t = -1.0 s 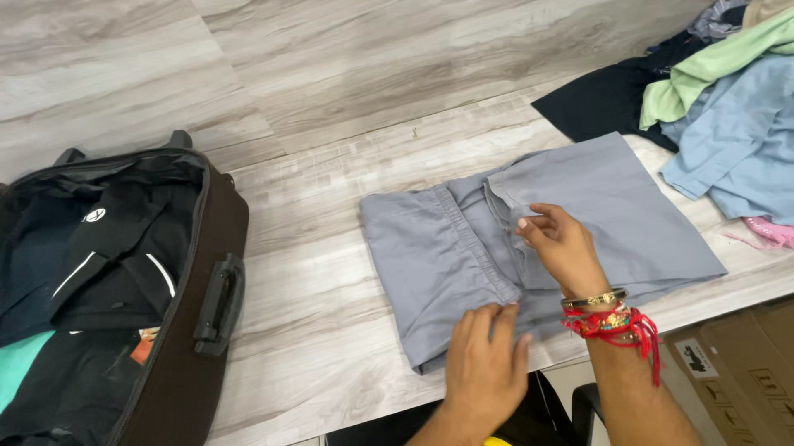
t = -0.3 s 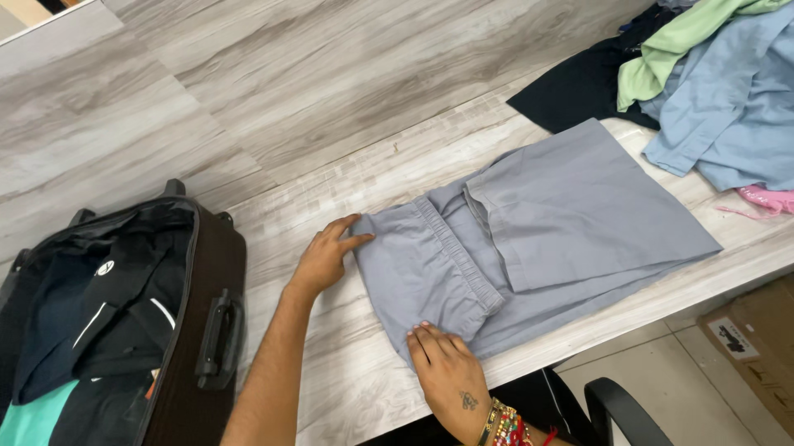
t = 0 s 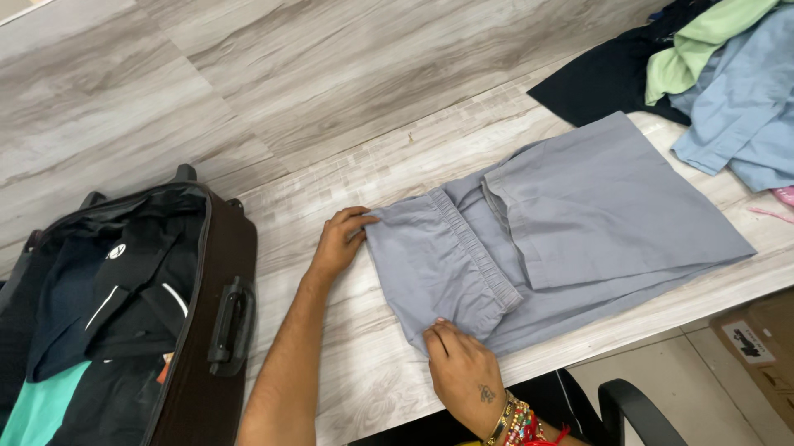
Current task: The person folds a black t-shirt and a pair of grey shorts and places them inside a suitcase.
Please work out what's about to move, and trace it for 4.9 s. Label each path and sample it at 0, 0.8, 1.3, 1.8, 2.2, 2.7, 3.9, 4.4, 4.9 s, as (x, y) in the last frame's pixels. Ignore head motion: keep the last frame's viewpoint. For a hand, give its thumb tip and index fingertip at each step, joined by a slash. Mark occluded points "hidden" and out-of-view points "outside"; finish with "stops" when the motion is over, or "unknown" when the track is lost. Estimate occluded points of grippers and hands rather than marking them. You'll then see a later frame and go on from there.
grey shorts: (546, 235) (543, 248) (558, 247) (571, 249) (568, 219) (517, 251) (452, 295) (287, 286) (2, 398)
left hand: (364, 238)/(377, 224) (497, 127)/(492, 124) (553, 149)/(560, 136) (573, 162)/(584, 135) (537, 213)/(546, 185) (459, 280)/(429, 241) (396, 291)/(357, 252) (238, 334)/(169, 299) outside
right hand: (437, 354)/(429, 333) (613, 286)/(602, 276) (660, 291)/(675, 279) (650, 255)/(711, 229) (489, 290)/(507, 243) (563, 279)/(561, 255) (497, 243)/(519, 240) (359, 204)/(367, 184) (47, 307)/(69, 282)

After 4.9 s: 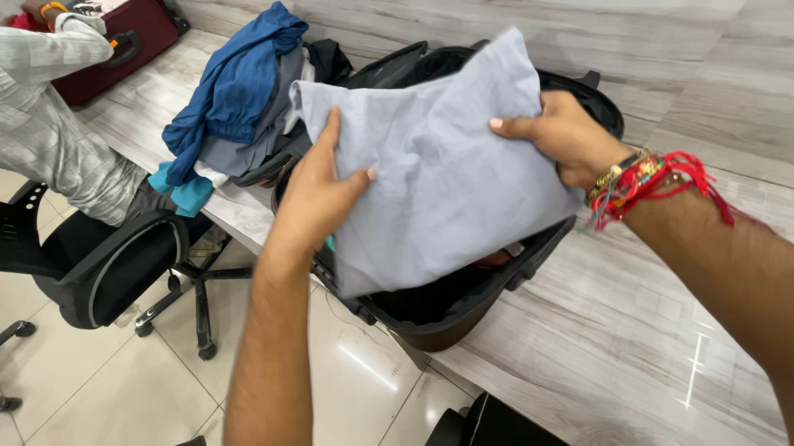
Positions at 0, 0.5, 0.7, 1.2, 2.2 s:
grey shorts: (434, 167) (395, 218) (389, 217) (388, 220) (412, 203)
left hand: (373, 174)/(335, 108) (354, 182)/(385, 144) (350, 178)/(389, 151) (336, 237)/(394, 153) (475, 297)/(464, 263)
right hand: (495, 126)/(501, 114) (447, 254)/(474, 249) (433, 264)/(441, 229) (434, 259)/(446, 181) (511, 258)/(522, 242)

